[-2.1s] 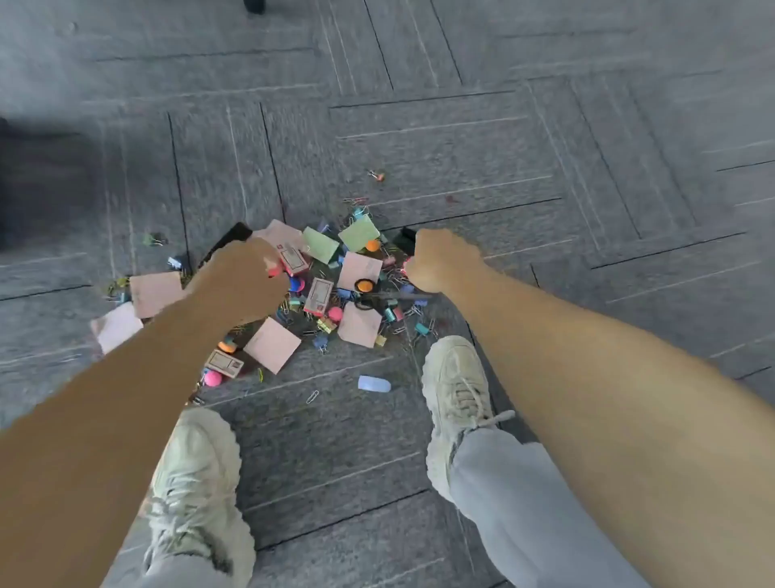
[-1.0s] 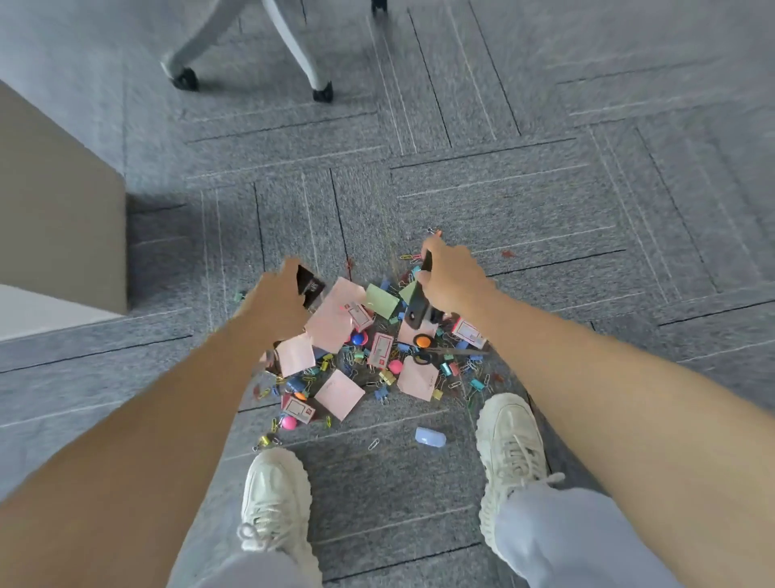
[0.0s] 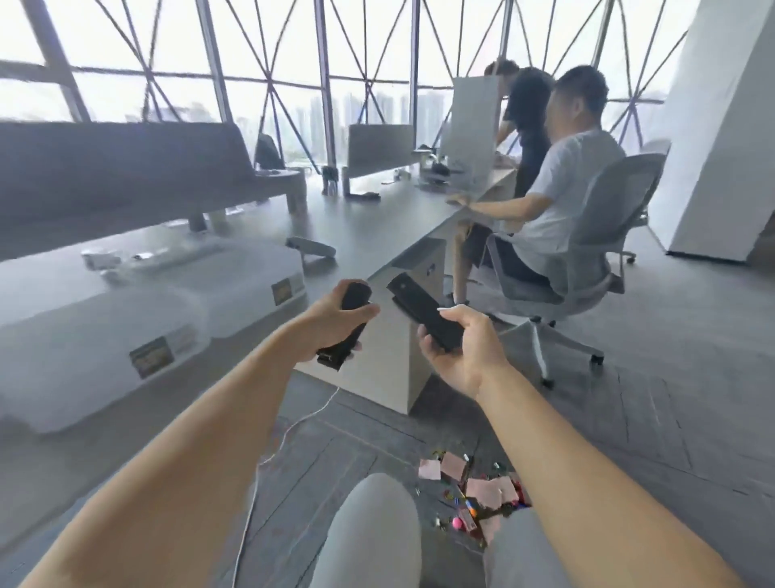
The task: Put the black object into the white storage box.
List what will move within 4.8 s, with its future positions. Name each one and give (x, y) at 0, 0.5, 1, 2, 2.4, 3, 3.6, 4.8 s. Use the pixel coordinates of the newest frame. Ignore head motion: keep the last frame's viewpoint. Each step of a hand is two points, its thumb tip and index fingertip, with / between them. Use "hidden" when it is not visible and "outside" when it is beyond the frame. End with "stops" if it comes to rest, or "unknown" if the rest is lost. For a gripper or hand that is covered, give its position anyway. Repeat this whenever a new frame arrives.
black stapler: (346, 325) (133, 263) outside (42, 289) (57, 288) (58, 287) (27, 341) (37, 357)
black stapler: (424, 310) (220, 237) (107, 246) (128, 260) (123, 255) (89, 272) (35, 316) (22, 333)
left hand: (380, 307)/(370, 293) (163, 228)/(166, 225) (17, 244)/(13, 238) unknown
right hand: (439, 313)/(431, 317) (227, 228)/(225, 232) (91, 225)/(98, 244) (101, 275)/(126, 262) (95, 269)/(110, 268) (98, 300)/(96, 270) (61, 338)/(42, 314) (92, 365)/(86, 331)

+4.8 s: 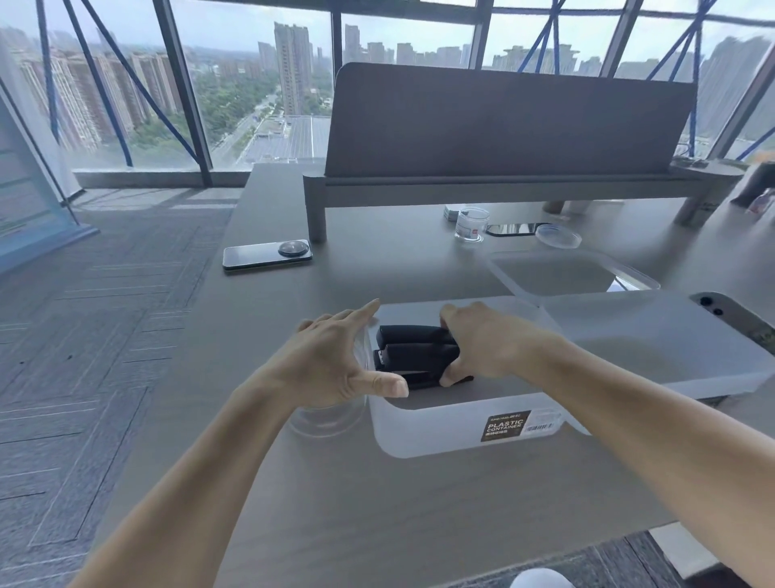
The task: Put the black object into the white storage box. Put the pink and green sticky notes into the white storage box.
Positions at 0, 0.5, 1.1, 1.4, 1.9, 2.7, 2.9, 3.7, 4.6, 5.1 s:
black stapler: (412, 366) (408, 369) (415, 379) (431, 391) (431, 391) hidden hidden hidden hidden hidden
black stapler: (414, 339) (411, 346) (417, 354) (435, 378) hidden hidden hidden hidden hidden hidden
left hand: (410, 387)/(383, 294) (419, 387)/(382, 293) (418, 386)/(381, 296) (574, 366)/(542, 291) outside outside outside outside outside outside
right hand: (440, 384)/(447, 336) (427, 391)/(450, 346) (445, 389)/(460, 342) (615, 360)/(634, 305) unknown

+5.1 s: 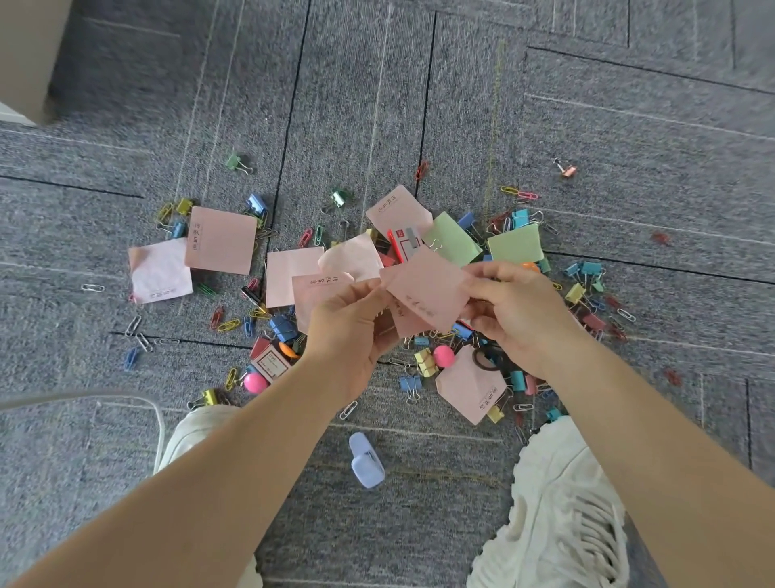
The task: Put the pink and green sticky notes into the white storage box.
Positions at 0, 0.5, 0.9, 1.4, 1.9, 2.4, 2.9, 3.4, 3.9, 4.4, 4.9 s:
pink sticky note pad: (409, 318) (429, 298) (418, 323) (400, 345) (395, 375) (396, 381) (392, 375) (409, 376) (409, 332) (413, 326) (416, 326)
pink sticky note with writing: (429, 286) (437, 285) (421, 319) (399, 339) hidden hidden hidden hidden hidden hidden hidden
pink sticky note with writing: (471, 384) (471, 384) (471, 384) (473, 380) (437, 362) (451, 367) (449, 360) (456, 353) (444, 313) (451, 311) (454, 313)
black-handled scissors: (490, 356) (490, 356) (492, 350) (500, 343) stops
left hand: (390, 289)/(390, 292) (409, 276)/(413, 280) (408, 299)/(424, 276) (420, 300)/(429, 294) (446, 332)/(453, 340) (450, 343)/(442, 350) (438, 328)/(440, 345) (439, 336)/(442, 332) (426, 296)/(425, 294) (426, 297)/(430, 293) (425, 301)/(432, 297)
right hand: (459, 288)/(460, 275) (460, 283)/(466, 287) (487, 327)/(501, 358) (491, 374)/(500, 380) (458, 345)/(463, 346) (462, 359)/(479, 352) (459, 334)/(468, 331) (452, 313)/(459, 306) (450, 341)/(457, 336) (453, 333)/(452, 332) (453, 350)/(453, 339)

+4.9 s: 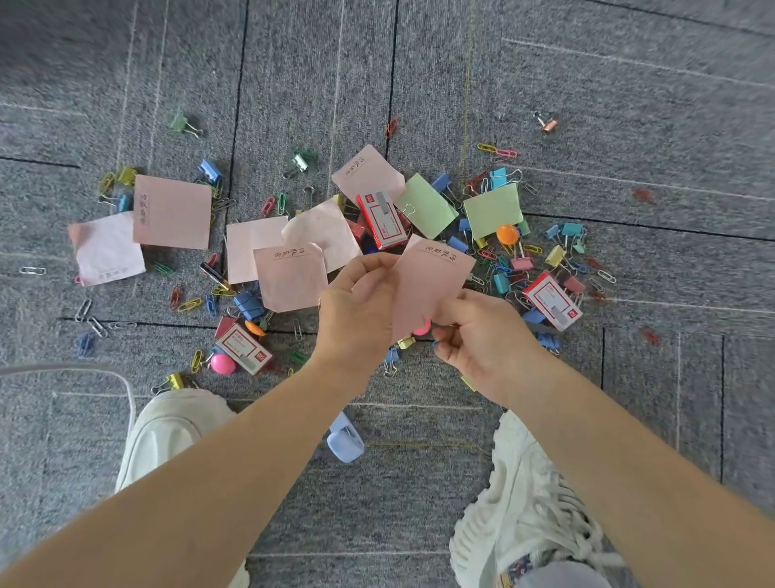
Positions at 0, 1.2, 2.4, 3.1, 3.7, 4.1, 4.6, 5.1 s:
pink sticky note pad: (387, 297) (391, 308) (327, 359) (223, 332) (238, 328) (247, 331) (252, 314) (330, 337)
pink sticky note with writing: (427, 281) (390, 299) (324, 350) (220, 328) (235, 323) (244, 328) (248, 307) hidden
pink sticky note with curled corners: (291, 276) (291, 276) (291, 276) (300, 283) (303, 292) (298, 294) (323, 291) (334, 316)
left hand: (396, 270)/(403, 264) (399, 287)/(421, 249) (335, 348)/(375, 321) (229, 303)/(236, 282) (248, 288)/(248, 269) (261, 295)/(264, 277) (245, 236)/(278, 269) (335, 335)/(382, 293)
right hand: (428, 320)/(427, 309) (408, 290)/(420, 302) (325, 310)/(323, 298) (304, 259)/(310, 242) (319, 264)/(338, 269) (316, 264)/(327, 278) (315, 238)/(313, 244) (306, 250)/(296, 254)

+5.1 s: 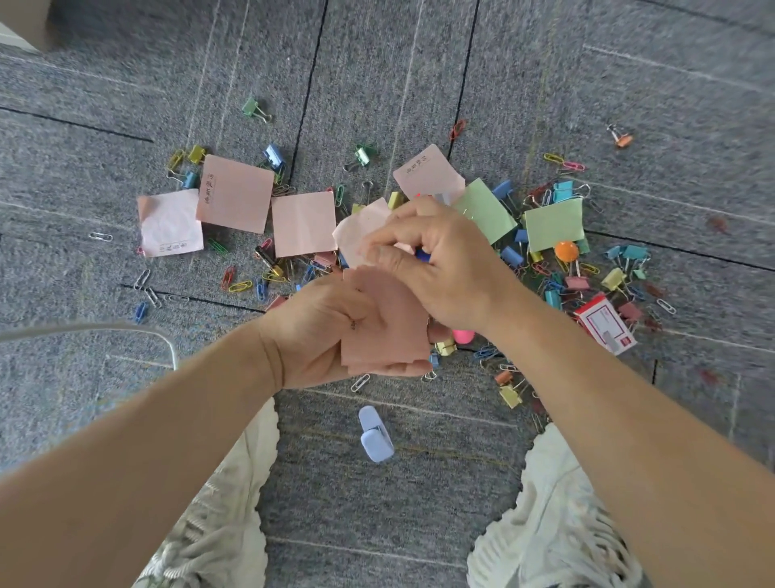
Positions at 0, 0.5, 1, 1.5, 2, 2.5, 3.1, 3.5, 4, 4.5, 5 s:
pink sticky note pad: (383, 337) (395, 326) (390, 327) (392, 323) (394, 309) (394, 307) (379, 314) (355, 342) (306, 309) (315, 308) (322, 310)
pink sticky note with curled corners: (387, 315) (397, 309) (390, 316) (392, 313) (394, 304) (393, 302) (380, 310) (357, 339) (309, 306) hidden hidden
creased pale pink sticky note: (362, 232) (362, 232) (362, 232) (362, 232) (362, 232) (362, 232) (362, 232) (362, 232) (365, 240) (324, 284) (321, 288)
left hand: (390, 335)/(438, 298) (402, 341)/(435, 295) (406, 300)/(434, 297) (402, 303)/(430, 281) (399, 286)/(422, 270) (394, 284)/(421, 267) (385, 300)/(411, 275) (357, 276)/(389, 311) (288, 243)/(334, 270) (278, 215)/(343, 256) (298, 219)/(360, 257)
right hand: (370, 247)/(358, 250) (415, 275)/(416, 269) (420, 263)/(417, 266) (419, 257)/(421, 256) (421, 317)/(417, 330) (418, 316)/(413, 329) (400, 301)/(415, 328) (379, 274)/(387, 292) (394, 238)/(403, 232) (343, 311)/(348, 313) (362, 309)/(364, 306)

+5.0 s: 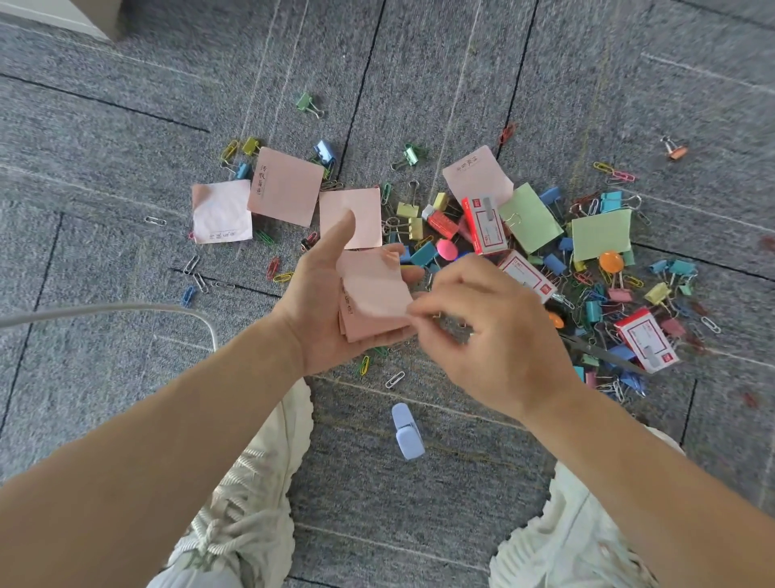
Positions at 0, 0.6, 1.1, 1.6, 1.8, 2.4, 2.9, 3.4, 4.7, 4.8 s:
pink sticky note pad: (369, 306) (384, 304) (361, 314) (305, 300) (282, 295) (320, 290) (315, 285) (227, 291) (190, 324) (190, 320)
creased pale pink sticky note: (375, 284) (394, 274) (362, 308) (304, 296) (280, 292) hidden hidden hidden hidden hidden
pink sticky note: (352, 216) (352, 216) (352, 216) (345, 220) (348, 216) (347, 266) (313, 275) (224, 287) hidden hidden
pink sticky note with writing: (286, 187) (286, 187) (286, 187) (286, 187) (286, 187) (286, 187) (286, 187) (279, 210) (194, 320) (195, 316)
wrinkled pale pink sticky note: (222, 211) (222, 211) (222, 211) (222, 211) (222, 211) (222, 211) (222, 211) (222, 211) (227, 241) (221, 246)
left hand: (354, 215)/(409, 256) (363, 214)/(431, 256) (392, 273)/(406, 277) (306, 253)/(327, 260) (275, 243)/(303, 258) (310, 215)/(358, 246) (312, 217)/(344, 241) (192, 226)/(250, 250) (121, 254)/(236, 283) (125, 251)/(232, 278)
right hand: (417, 308)/(416, 305) (376, 276)/(393, 305) (384, 307)/(371, 318) (357, 212)/(378, 185) (361, 210)/(370, 193) (362, 304)/(363, 304) (323, 313)/(328, 310) (273, 187)/(267, 188) (250, 226)/(252, 209) (242, 232)/(249, 233)

